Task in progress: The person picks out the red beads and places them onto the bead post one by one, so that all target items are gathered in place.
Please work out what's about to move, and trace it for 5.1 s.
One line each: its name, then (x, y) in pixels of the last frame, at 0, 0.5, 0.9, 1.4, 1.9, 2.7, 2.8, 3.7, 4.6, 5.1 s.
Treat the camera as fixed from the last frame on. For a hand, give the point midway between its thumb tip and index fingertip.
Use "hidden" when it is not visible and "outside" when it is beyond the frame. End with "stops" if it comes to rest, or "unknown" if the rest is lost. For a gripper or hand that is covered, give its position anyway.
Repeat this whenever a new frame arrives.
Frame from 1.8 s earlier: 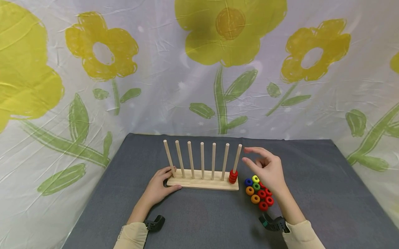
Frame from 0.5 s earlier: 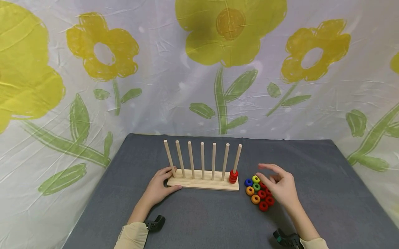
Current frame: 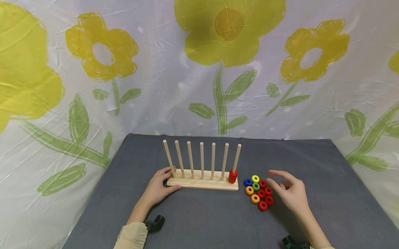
right hand: (261, 175) (264, 179) (265, 184) (264, 188) stops

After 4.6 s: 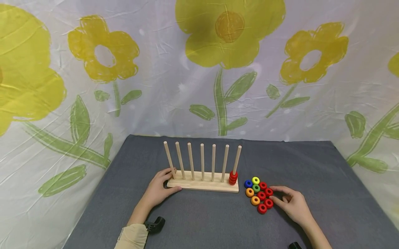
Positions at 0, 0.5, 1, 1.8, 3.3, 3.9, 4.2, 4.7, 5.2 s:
red bead: (269, 192) (269, 190) (269, 187) (269, 185) (262, 175) (260, 174) (259, 172) (257, 170) (255, 169)
right hand: (263, 191) (263, 189) (262, 186) (263, 185) (256, 175) (254, 173) (253, 172) (252, 170) (250, 168)

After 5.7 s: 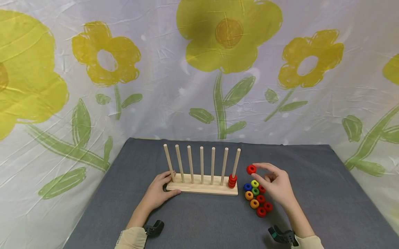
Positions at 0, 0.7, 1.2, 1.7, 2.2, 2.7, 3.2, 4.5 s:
red bead: (252, 169) (247, 166) (245, 164) (246, 162) (245, 160) (245, 158) (246, 156) (247, 152)
right hand: (246, 170) (242, 167) (240, 164) (240, 162) (240, 160) (241, 158) (241, 156) (242, 152)

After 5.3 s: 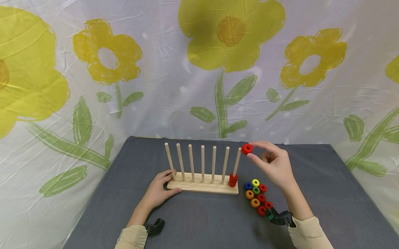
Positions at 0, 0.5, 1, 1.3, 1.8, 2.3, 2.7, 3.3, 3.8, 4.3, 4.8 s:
red bead: (247, 149) (245, 148) (242, 147) (241, 148) (240, 150) (238, 159) (234, 174) stops
right hand: (243, 150) (240, 149) (238, 148) (236, 149) (235, 151) (235, 151) (236, 151) (238, 154) (241, 160) (244, 166) (247, 173)

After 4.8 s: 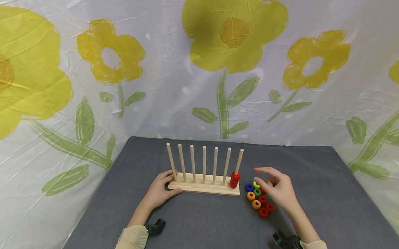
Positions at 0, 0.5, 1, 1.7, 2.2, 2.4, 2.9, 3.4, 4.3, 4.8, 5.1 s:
right hand: (248, 174) (255, 184) (261, 185) (262, 187) stops

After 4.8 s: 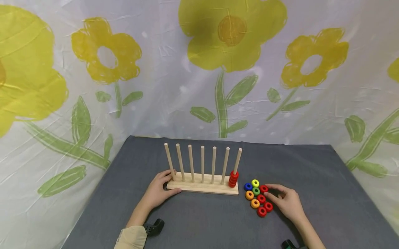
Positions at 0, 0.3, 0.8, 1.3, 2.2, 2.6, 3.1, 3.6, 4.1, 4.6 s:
red bead: (264, 189) (265, 189) (265, 188) (268, 184) (269, 181) (269, 179) (271, 178) (271, 177) (267, 173) (264, 171)
right hand: (258, 188) (259, 188) (259, 187) (262, 183) (263, 180) (263, 178) (265, 177) (265, 176) (261, 173) (259, 171)

